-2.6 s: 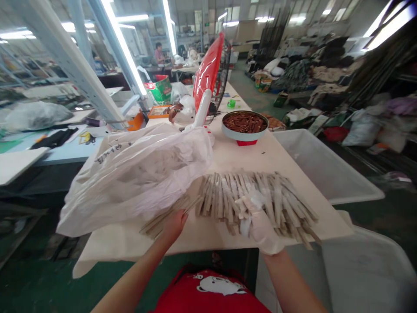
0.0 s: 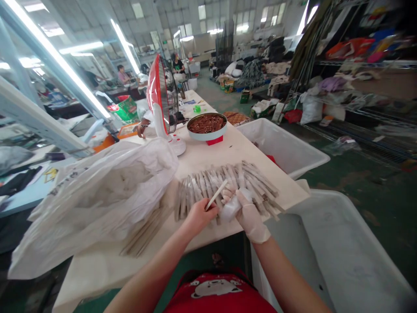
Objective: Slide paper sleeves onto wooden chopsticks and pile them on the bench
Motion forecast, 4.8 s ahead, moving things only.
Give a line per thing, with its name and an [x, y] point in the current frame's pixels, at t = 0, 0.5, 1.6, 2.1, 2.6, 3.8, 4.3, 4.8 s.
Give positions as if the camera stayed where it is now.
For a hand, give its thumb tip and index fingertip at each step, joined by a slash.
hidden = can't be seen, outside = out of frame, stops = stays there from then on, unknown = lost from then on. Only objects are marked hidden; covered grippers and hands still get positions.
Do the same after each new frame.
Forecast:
bunch of translucent white sleeves: [233, 206] hidden [231, 217] [238, 201] [228, 216] [215, 213] [208, 225] [212, 234]
flat wooden stick: [216, 196] [219, 202] [209, 214] [225, 195] [216, 208] [198, 208] hidden hidden
flat wooden stick: hidden hidden hidden hidden hidden hidden [147, 232] [174, 217]
flat wooden stick: hidden hidden hidden hidden hidden hidden [144, 234] [171, 218]
left hand: [218, 209]/[215, 210] [224, 215]/[218, 217] [199, 221]/[200, 217] [198, 210]/[200, 202] [204, 214]/[203, 221] [191, 221]/[193, 222] [149, 234]/[153, 231] [165, 232]/[168, 230]

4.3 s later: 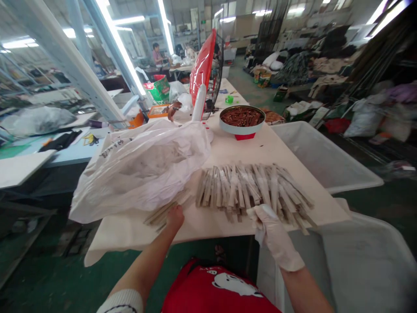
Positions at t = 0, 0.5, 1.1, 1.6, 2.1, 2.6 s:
bunch of translucent white sleeves: [263, 221] [271, 232] [285, 208] [283, 210] [282, 213] [301, 211]
flat wooden stick: [177, 209] [213, 203] [254, 202] [271, 204] [276, 201] [252, 178]
flat wooden stick: [175, 210] [209, 203] [249, 204] [246, 202] [260, 199] [248, 195]
left hand: [180, 211]/[182, 209] [204, 214]/[205, 214] [244, 217]/[240, 213] [248, 214]/[245, 211] [255, 210]/[251, 217] [261, 188]/[260, 188]
right hand: [256, 208]/[253, 216] [273, 202]/[267, 207] [264, 207]/[260, 206] unknown

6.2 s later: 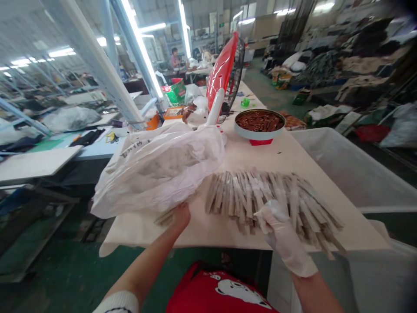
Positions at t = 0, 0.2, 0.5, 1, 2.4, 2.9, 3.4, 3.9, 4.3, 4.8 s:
bunch of translucent white sleeves: [272, 217] [269, 218] [271, 224] [298, 224] [300, 221] [288, 232] [300, 230] [312, 224] [334, 232] [336, 227]
bunch of flat wooden sticks: [173, 211] [178, 206] [187, 210] [220, 211] [268, 210] [232, 200] [248, 195] [300, 216] [309, 237] [306, 224]
left hand: [192, 211]/[191, 206] [183, 211]/[181, 207] [186, 215]/[185, 211] [215, 226]/[213, 226] [257, 226]/[249, 226] [231, 212]/[227, 212] [245, 206]/[242, 204] [281, 228]/[272, 228] [286, 246]/[274, 244] [289, 242]/[273, 238]
right hand: [262, 210]/[261, 214] [258, 211]/[259, 220] [261, 213]/[259, 221] [288, 210]/[283, 214] [293, 211]/[279, 208] [283, 214]/[273, 206] [306, 211]/[295, 204] [307, 218]/[301, 228] [336, 210]/[326, 220] [321, 234]/[301, 220]

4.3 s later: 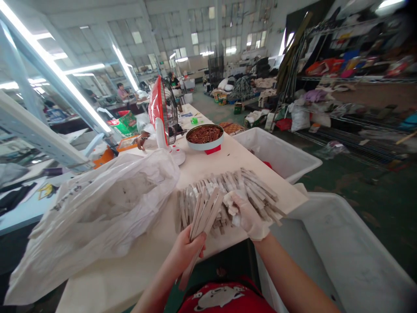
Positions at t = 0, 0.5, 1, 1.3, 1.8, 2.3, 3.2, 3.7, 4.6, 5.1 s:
bunch of translucent white sleeves: [235, 209] [227, 205] [240, 196] [227, 206] [226, 209] [220, 207] [237, 199] [203, 229] [212, 213] [195, 200]
bunch of flat wooden sticks: [203, 220] [201, 213] [192, 217] [187, 218] [179, 202] [202, 201] [204, 225] [186, 226] [176, 204] [169, 209]
left hand: [205, 234]/[202, 236] [208, 230]/[203, 232] [202, 227]/[197, 232] [196, 232]/[193, 236] [179, 209]/[180, 211] [215, 216]/[210, 215] [207, 235]/[210, 246] [192, 237]/[191, 239] [180, 214]/[179, 217] [170, 217]/[171, 219]
right hand: [231, 193]/[231, 202] [217, 214]/[211, 210] [223, 199]/[217, 201] [215, 205]/[208, 210] [225, 193]/[219, 189] [227, 196]/[215, 201] [227, 204]/[229, 214] [198, 234]/[200, 237] [208, 205]/[202, 205] [187, 196]/[185, 196]

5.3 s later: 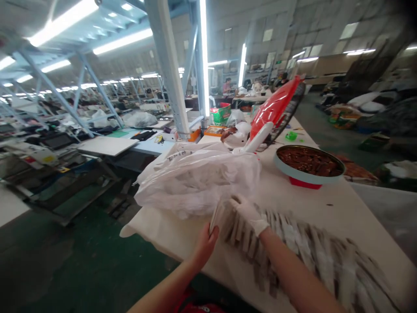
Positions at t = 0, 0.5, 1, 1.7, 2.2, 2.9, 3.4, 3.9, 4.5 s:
bunch of translucent white sleeves: [231, 207] [205, 179] [208, 224] [268, 235] [286, 238] hidden hidden [292, 271] [267, 215]
bunch of flat wooden sticks: [216, 217] [178, 208] [198, 196] [233, 205] [242, 229] [240, 254] [235, 247] [254, 239] [234, 220]
left hand: [215, 226]/[215, 232] [179, 226]/[180, 227] [201, 218]/[201, 209] [240, 223]/[238, 225] [244, 248]/[239, 250] [233, 271]/[233, 266] [233, 282]/[228, 272] [257, 255]/[255, 258] [237, 232]/[238, 234]
right hand: [231, 198]/[229, 194] [201, 180]/[203, 182] [200, 227]/[204, 230] [260, 233]/[256, 237] [277, 225]/[270, 227] unknown

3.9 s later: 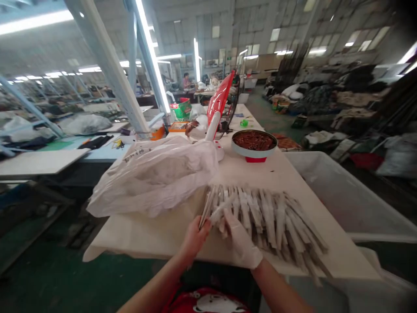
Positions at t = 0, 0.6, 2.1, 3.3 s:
bunch of translucent white sleeves: [228, 219] [213, 187] [226, 197] [255, 200]
bunch of flat wooden sticks: [206, 209] [194, 200] [203, 202] [211, 212]
left hand: [208, 219]/[208, 223] [196, 209]/[198, 210] [198, 211]/[201, 220] [217, 221]/[211, 227]
right hand: [227, 209]/[216, 213] [207, 182]/[206, 179] [226, 186]/[226, 193] [246, 198]/[229, 201]

